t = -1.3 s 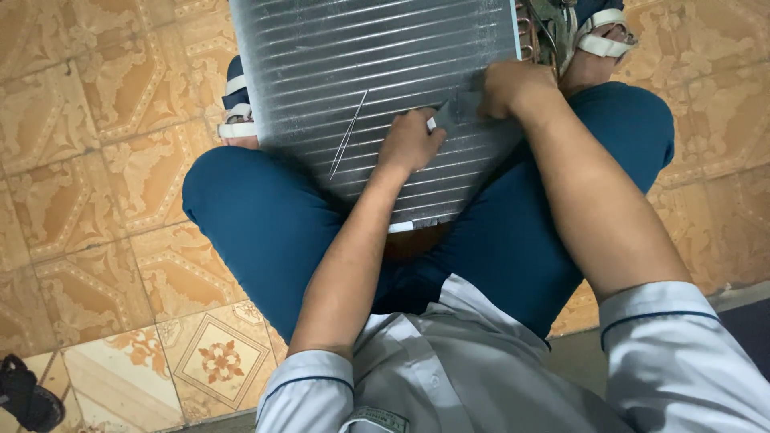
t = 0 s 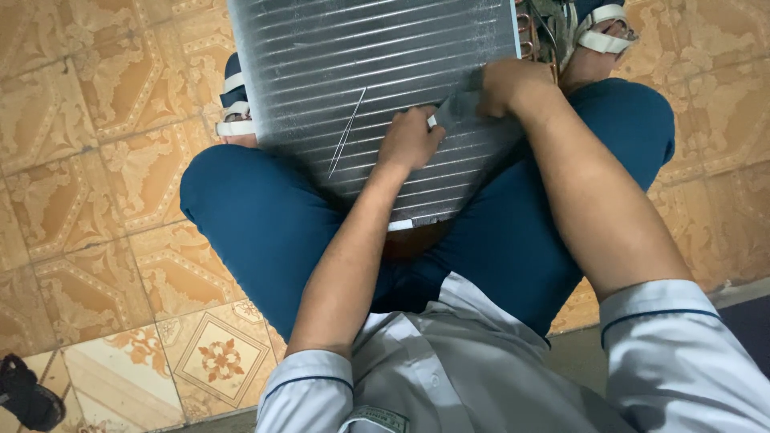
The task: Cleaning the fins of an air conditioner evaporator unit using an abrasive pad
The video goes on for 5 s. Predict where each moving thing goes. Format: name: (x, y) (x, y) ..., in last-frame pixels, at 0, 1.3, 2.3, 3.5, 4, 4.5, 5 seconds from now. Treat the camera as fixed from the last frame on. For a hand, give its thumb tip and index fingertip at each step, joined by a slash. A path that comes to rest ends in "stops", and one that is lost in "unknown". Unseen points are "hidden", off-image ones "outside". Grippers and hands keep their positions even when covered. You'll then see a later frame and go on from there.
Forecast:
grey abrasive pad: (457, 108) (458, 108) (457, 108) (459, 110) (459, 126) (458, 121) (457, 119)
left hand: (437, 132)/(434, 112) (440, 134)/(446, 127) (439, 136)/(437, 117) (439, 132)/(442, 130) (439, 147)/(439, 140) (443, 139)/(442, 136) (441, 135)/(444, 133)
right hand: (492, 111)/(503, 94) (493, 108)/(504, 93) (494, 106)/(503, 91) (501, 107)/(508, 98) (493, 127)/(502, 107) stops

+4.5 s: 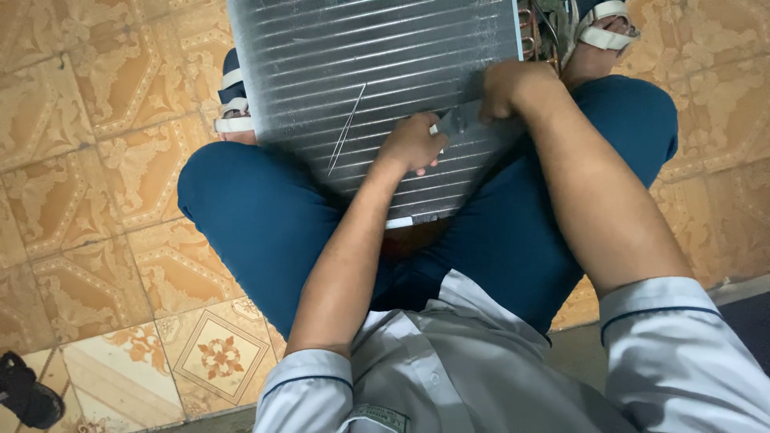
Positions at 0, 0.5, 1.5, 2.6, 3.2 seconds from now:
grey abrasive pad: (460, 119) (459, 117) (450, 124) (331, 145) (323, 154)
left hand: (445, 137)/(444, 135) (443, 134)/(446, 132) (425, 148)/(425, 128) (244, 179)/(248, 170) (273, 171)/(270, 161)
right hand: (493, 121)/(505, 101) (493, 121)/(504, 101) (498, 111)/(506, 107) (344, 172)/(341, 139) (333, 172)/(344, 159)

